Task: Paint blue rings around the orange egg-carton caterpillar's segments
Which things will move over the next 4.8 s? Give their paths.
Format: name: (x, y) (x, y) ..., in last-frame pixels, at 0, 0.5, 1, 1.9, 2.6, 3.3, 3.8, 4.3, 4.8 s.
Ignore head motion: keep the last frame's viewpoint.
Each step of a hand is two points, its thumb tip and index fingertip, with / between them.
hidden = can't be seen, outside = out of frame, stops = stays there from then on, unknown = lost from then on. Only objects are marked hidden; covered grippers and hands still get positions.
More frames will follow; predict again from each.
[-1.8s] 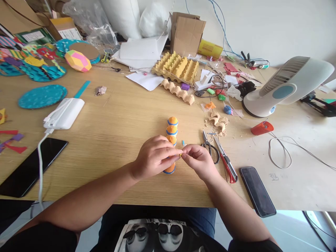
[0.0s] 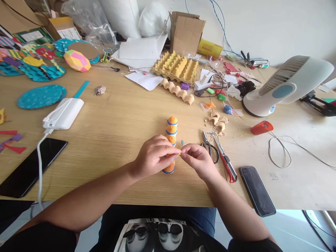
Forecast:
right hand: (180, 154)/(181, 154) (187, 151)/(188, 159) (182, 151)/(182, 153) (179, 156)/(181, 157) (181, 155)/(181, 155) (181, 152)/(181, 155) (181, 153)/(182, 155) (181, 152)/(182, 154) (178, 154)/(180, 155)

